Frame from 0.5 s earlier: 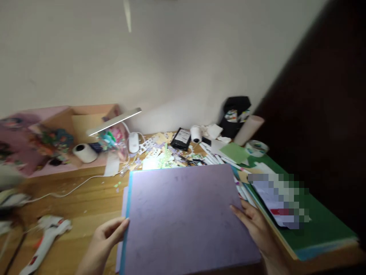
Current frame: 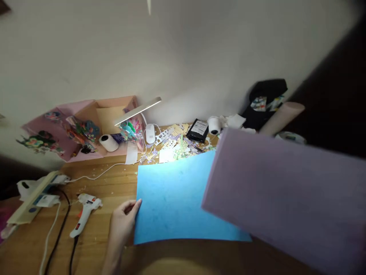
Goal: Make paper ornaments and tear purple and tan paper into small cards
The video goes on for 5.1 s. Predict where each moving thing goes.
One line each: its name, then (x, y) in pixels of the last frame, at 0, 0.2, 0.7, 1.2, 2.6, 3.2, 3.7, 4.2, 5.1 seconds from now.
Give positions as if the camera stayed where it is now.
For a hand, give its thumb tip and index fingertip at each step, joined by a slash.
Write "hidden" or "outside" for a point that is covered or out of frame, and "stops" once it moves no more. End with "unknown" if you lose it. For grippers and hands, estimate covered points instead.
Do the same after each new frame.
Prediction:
blue paper sheet: (183, 200) (201, 187) stops
single purple paper sheet: (203, 195) (229, 192) stops
left hand: (143, 199)/(143, 204) (147, 193)/(136, 180) (359, 258)/(349, 251) (357, 252)/(355, 249) (346, 246)/(336, 232) (354, 253)/(345, 239) (361, 258)/(351, 243) (356, 253)/(345, 239) (283, 253)/(277, 245)

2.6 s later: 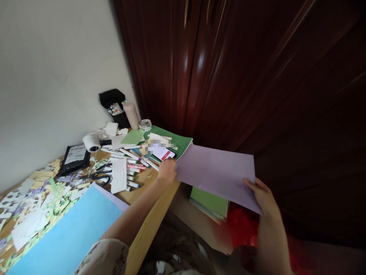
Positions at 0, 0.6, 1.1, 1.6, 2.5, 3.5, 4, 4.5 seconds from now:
bunch of purple paper sheets: (216, 173) (198, 161) (191, 156) (190, 148) (188, 162) stops
blue paper sheet: (71, 233) (71, 233) (71, 233) (71, 233) (71, 233) outside (92, 225) (113, 189)
single purple paper sheet: (114, 199) (114, 199) (114, 199) (114, 199) (114, 199) outside outside outside
left hand: (177, 169)/(174, 165) (178, 170)/(176, 166) (179, 170)/(177, 166) (178, 170)/(175, 167) (142, 214)/(144, 209) outside outside outside
right hand: (243, 179)/(243, 176) (215, 163)/(215, 162) (189, 157)/(189, 158) (180, 150)/(180, 151) (181, 162)/(186, 166) (106, 222)/(113, 224) unknown

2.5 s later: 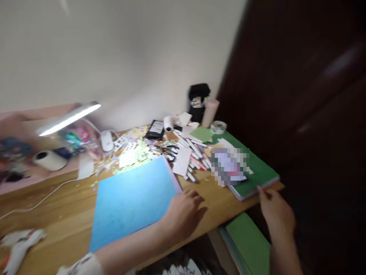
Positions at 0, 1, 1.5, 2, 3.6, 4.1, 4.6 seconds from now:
blue paper sheet: (134, 200) (129, 199) (152, 184) (173, 171) (176, 123) (174, 135) (174, 135)
single purple paper sheet: (174, 178) (90, 217) (130, 203) (126, 206) (140, 203) (140, 163) (141, 179)
left hand: (202, 207)/(202, 203) (82, 227)/(91, 222) (68, 236)/(73, 232) (71, 236)/(79, 227) (85, 216)/(90, 212) (114, 186)/(114, 183) (119, 193)/(123, 183)
right hand: (254, 186)/(260, 194) (166, 187)/(168, 191) unknown

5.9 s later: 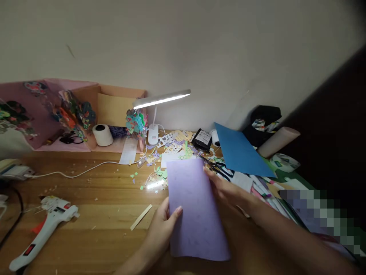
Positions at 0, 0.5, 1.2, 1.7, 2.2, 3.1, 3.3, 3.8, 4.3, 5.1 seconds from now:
single purple paper sheet: (194, 206) (208, 229) (198, 222) (197, 226) (231, 229) outside stops
white thread spool: (216, 137) (216, 137) (216, 137) hidden hidden hidden hidden (241, 251) (221, 171) (208, 186)
left hand: (183, 206)/(183, 200) (192, 215)/(199, 214) (183, 205)/(187, 211) (186, 211)/(188, 219) (180, 207)/(181, 211) (354, 197)/(310, 131) outside/(365, 211) (263, 162)/(244, 173) (217, 215)/(210, 217) (199, 201)/(202, 205)

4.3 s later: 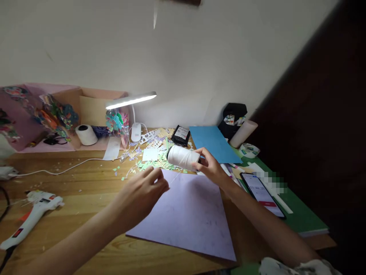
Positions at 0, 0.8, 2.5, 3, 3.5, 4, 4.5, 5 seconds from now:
single purple paper sheet: (186, 214) (186, 214) (186, 214) (186, 214) (194, 187) (197, 150) (163, 167) (160, 177)
white thread spool: (184, 158) (170, 169) (53, 136) (58, 139) stops
left hand: (166, 186)/(166, 189) (161, 181)/(165, 184) (54, 132)/(53, 132) unknown
right hand: (192, 164)/(194, 157) (179, 181)/(182, 170) unknown

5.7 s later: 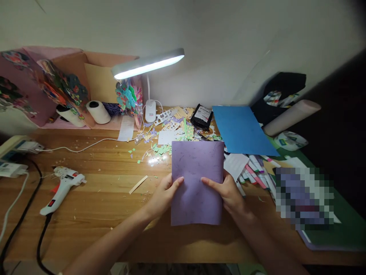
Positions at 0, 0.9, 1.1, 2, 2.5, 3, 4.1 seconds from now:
single purple paper sheet: (197, 182) (195, 187) (196, 189) (184, 189) (197, 194) (225, 209) (225, 209)
black bubble mailer with white label: (202, 116) (202, 116) (202, 116) (200, 111) (209, 93) (198, 131) (144, 169)
narrow tan paper strip: hidden hidden hidden hidden (214, 105) (210, 133) (207, 115)
left hand: (185, 178)/(189, 180) (183, 176)/(185, 178) (184, 177)/(186, 180) (174, 173)/(173, 166) (168, 164)/(169, 159) (195, 125)/(194, 123) (140, 155)/(139, 160)
right hand: (203, 178)/(204, 166) (206, 170)/(202, 165) (209, 168)/(205, 165) (204, 115)/(205, 114) (227, 85)/(223, 90) (214, 103)/(204, 104) (186, 120)/(185, 123)

